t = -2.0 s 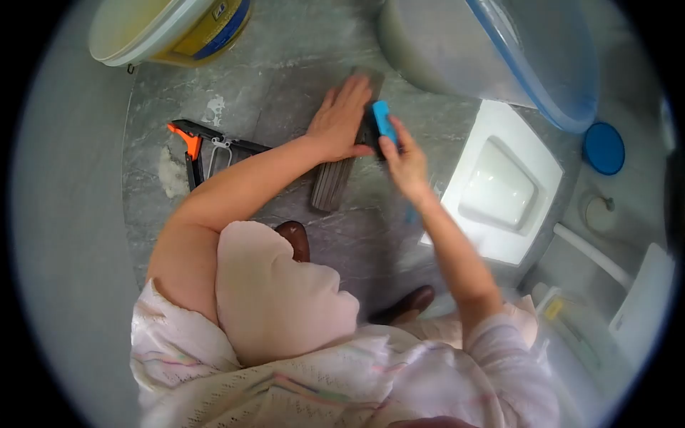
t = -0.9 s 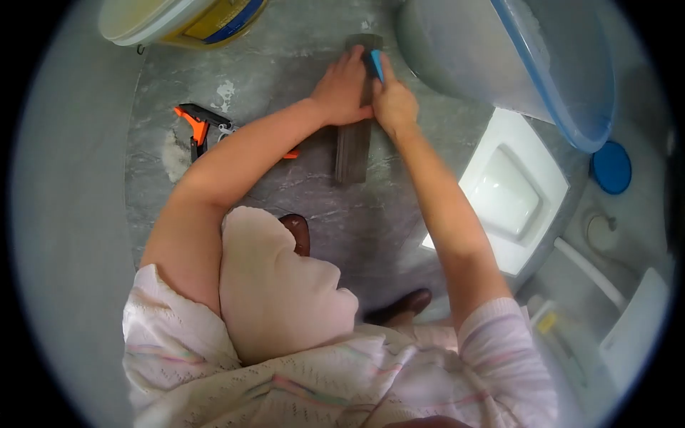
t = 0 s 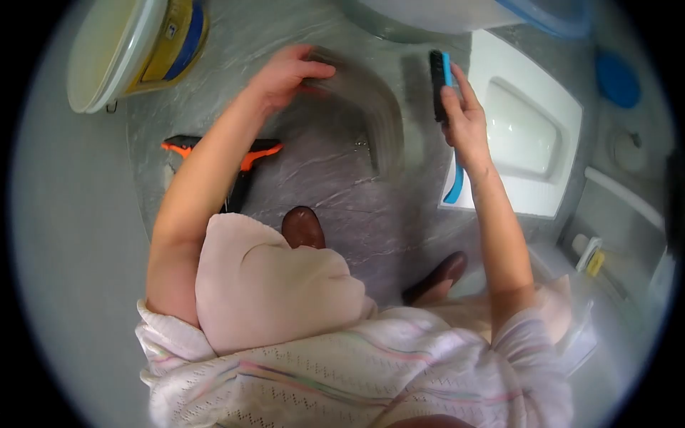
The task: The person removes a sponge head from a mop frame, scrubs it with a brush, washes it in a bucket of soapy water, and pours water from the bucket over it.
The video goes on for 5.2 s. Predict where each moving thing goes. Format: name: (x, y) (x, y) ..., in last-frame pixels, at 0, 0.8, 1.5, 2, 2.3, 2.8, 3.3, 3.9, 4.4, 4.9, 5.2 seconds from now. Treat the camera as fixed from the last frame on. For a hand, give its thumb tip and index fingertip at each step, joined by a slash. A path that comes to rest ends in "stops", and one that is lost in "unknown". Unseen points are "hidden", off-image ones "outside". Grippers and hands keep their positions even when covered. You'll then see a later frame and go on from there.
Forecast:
gray sponge mop head: (369, 91) (410, 146) (366, 129) (362, 133) (363, 126) (368, 137) (359, 143) (367, 125) (363, 124) (355, 130) (383, 135)
blue scrub brush: (446, 107) (355, 99) (405, 84) (391, 60) (391, 60) (391, 60) (383, 71) (459, 118) (438, 108) (543, 157) (569, 180)
left hand: (331, 72)/(338, 59) (356, 124)/(355, 109) (315, 111)/(319, 83) (345, 137)/(351, 111) (349, 127)/(351, 107) (342, 131)/(341, 109) (336, 152)/(322, 130) (342, 130)/(333, 115) (334, 129)/(326, 113) (323, 130)/(319, 111) (389, 116)/(390, 91)
right hand: (445, 88)/(448, 71) (357, 118)/(362, 89) (408, 99)/(413, 75) (369, 140)/(376, 119) (369, 126)/(376, 118) (449, 112)/(443, 112) (389, 87)/(386, 64) (464, 134)/(464, 112) (448, 133)/(445, 106) (542, 147)/(532, 152) (573, 168)/(561, 171)

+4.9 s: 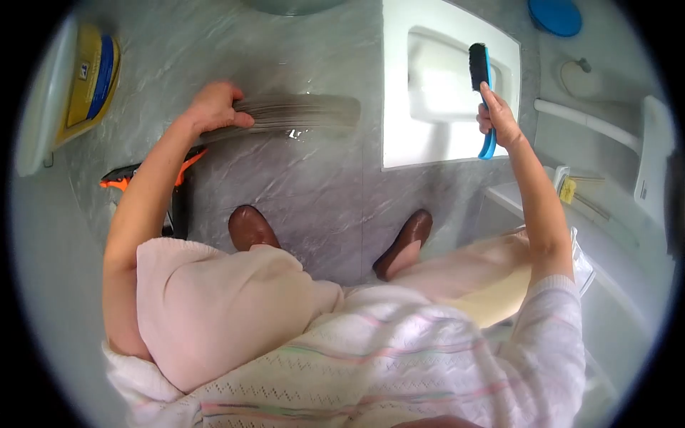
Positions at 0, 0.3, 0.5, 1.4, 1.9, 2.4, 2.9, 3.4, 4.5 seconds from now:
gray sponge mop head: (280, 112) (303, 108) (303, 108) (303, 108) (303, 108) (303, 108) (288, 108) (303, 89) hidden
blue scrub brush: (485, 94) (518, 110) (536, 117) (554, 151) (549, 158) (527, 130) (465, 112) (447, 111) (335, 136)
left hand: (246, 120)/(239, 104) (301, 85)/(300, 61) (421, 93)/(411, 74) (524, 121)/(518, 117) (522, 122)/(518, 117) (436, 96)/(442, 76) (246, 125)/(250, 98) (265, 105)/(274, 81) unknown
right hand: (482, 84)/(473, 93) (520, 97)/(507, 103) (540, 104)/(531, 115) (563, 127)/(554, 142) (560, 134)/(549, 144) (525, 121)/(513, 119) (468, 124)/(463, 101) (453, 124)/(446, 101) (358, 158)/(339, 126)

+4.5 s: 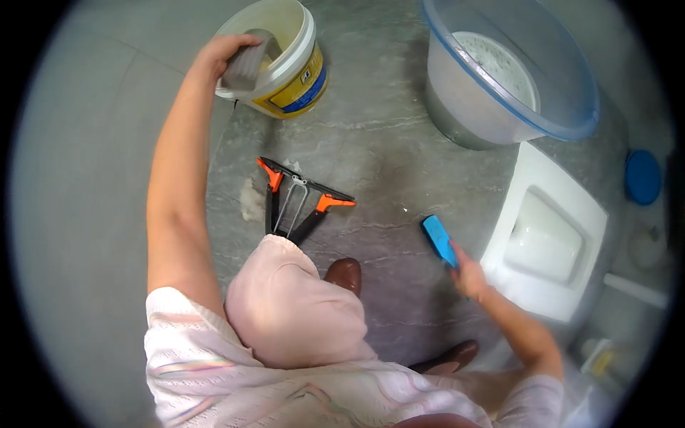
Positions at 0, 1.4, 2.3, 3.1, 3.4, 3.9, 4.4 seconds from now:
gray sponge mop head: (247, 62) (382, 106) stops
clear plastic basin with blue rim: (505, 70) (522, 95) (514, 86) (510, 64) (505, 52) (508, 41) (489, 51)
left hand: (259, 33)/(254, 41) (491, 82)/(480, 79) (472, 127)/(456, 97) (490, 152)/(471, 118) (494, 147)/(480, 125) (499, 134)/(486, 111) (483, 106)/(448, 71)
right hand: (454, 271)/(453, 242) (586, 129)/(588, 134) (624, 105)/(622, 103) unknown

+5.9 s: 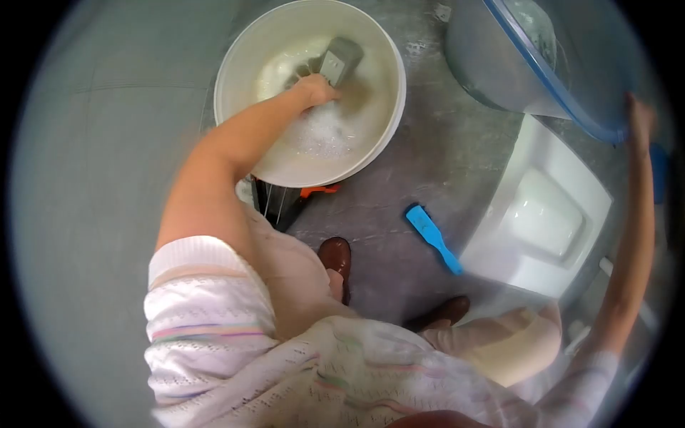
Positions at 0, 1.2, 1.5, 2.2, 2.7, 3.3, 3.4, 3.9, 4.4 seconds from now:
gray sponge mop head: (330, 68) (352, 83) (308, 93) (540, 286) (423, 205) (425, 196) (421, 196) (436, 192) (434, 198)
blue scrub brush: (432, 236) (432, 236) (432, 236) (439, 231) (496, 214) (508, 158) (441, 185) (443, 195) (436, 173)
clear plastic basin with blue rim: (546, 59) (546, 77) (548, 73) (533, 152) stops
left hand: (344, 95)/(329, 93) (358, 84)/(347, 70) (267, 50)/(272, 44) (515, 225)/(522, 198) (391, 218)/(378, 197) (414, 213)/(398, 203) (414, 212)/(398, 203) (414, 212)/(401, 203) (434, 208)/(421, 190)
right hand: (629, 91)/(627, 95) (632, 86)/(627, 92) (634, 83)/(628, 89) (451, 247)/(445, 220) (486, 209)/(493, 190) (495, 174)/(489, 155) (452, 200)/(445, 181) (441, 206)/(430, 187) (431, 186)/(429, 165)

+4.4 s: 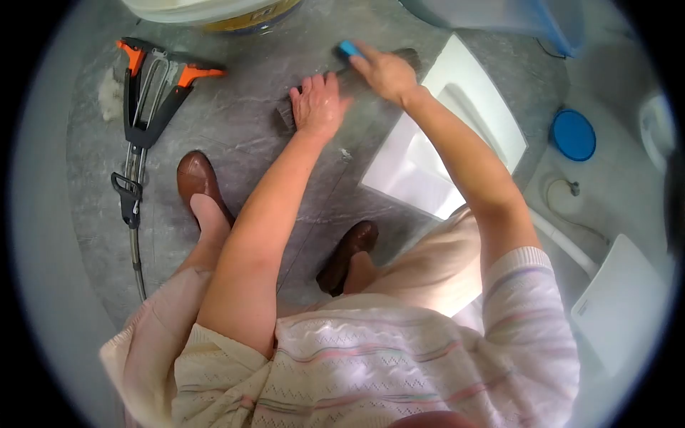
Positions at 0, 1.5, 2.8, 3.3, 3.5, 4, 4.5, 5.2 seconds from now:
gray sponge mop head: (349, 82) (359, 90) (352, 76) (342, 80) (342, 75) (344, 74) (343, 71) (332, 72)
blue scrub brush: (354, 53) (399, 98) (429, 80) (370, 76) (414, 65) (458, 80) (400, 72) (355, 69)
left hand: (344, 100)/(330, 79) (350, 105)/(345, 84) (333, 91)/(324, 66) (340, 92)/(326, 81) (341, 92)/(330, 82) (340, 90)/(328, 82) (351, 83)/(329, 76) (324, 91)/(308, 71)
right hand: (348, 65)/(347, 46) (399, 104)/(384, 76) (425, 91)/(434, 64) (362, 85)/(356, 62) (415, 71)/(414, 48) (445, 81)/(444, 58) (400, 76)/(400, 51) (358, 84)/(354, 57)

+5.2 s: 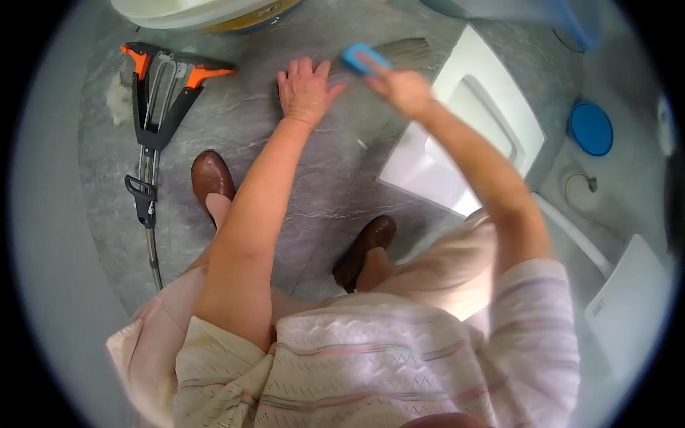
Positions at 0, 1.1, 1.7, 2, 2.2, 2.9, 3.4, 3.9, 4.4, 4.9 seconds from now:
gray sponge mop head: (348, 67) (359, 68) (344, 74) (351, 63) (353, 64) (349, 79) (357, 70) (362, 78) (342, 91) (341, 87)
blue scrub brush: (372, 65) (442, 58) (413, 66) (340, 83) (458, 54) (397, 66) (437, 39) (430, 67) (401, 142) (370, 83)
left hand: (341, 88)/(323, 67) (345, 90)/(329, 63) (322, 99)/(303, 79) (322, 99)/(304, 81) (325, 97)/(306, 77) (333, 107)/(330, 85) (324, 103)/(323, 82) (328, 104)/(339, 72) (332, 60)/(289, 44) (352, 93)/(339, 60)
right hand: (376, 81)/(371, 52) (432, 65)/(438, 43) (403, 81)/(400, 54) (347, 98)/(341, 69) (449, 63)/(456, 43) (393, 75)/(390, 49) (437, 53)/(443, 31) (425, 76)/(432, 55) (394, 128)/(399, 117) (364, 84)/(378, 73)

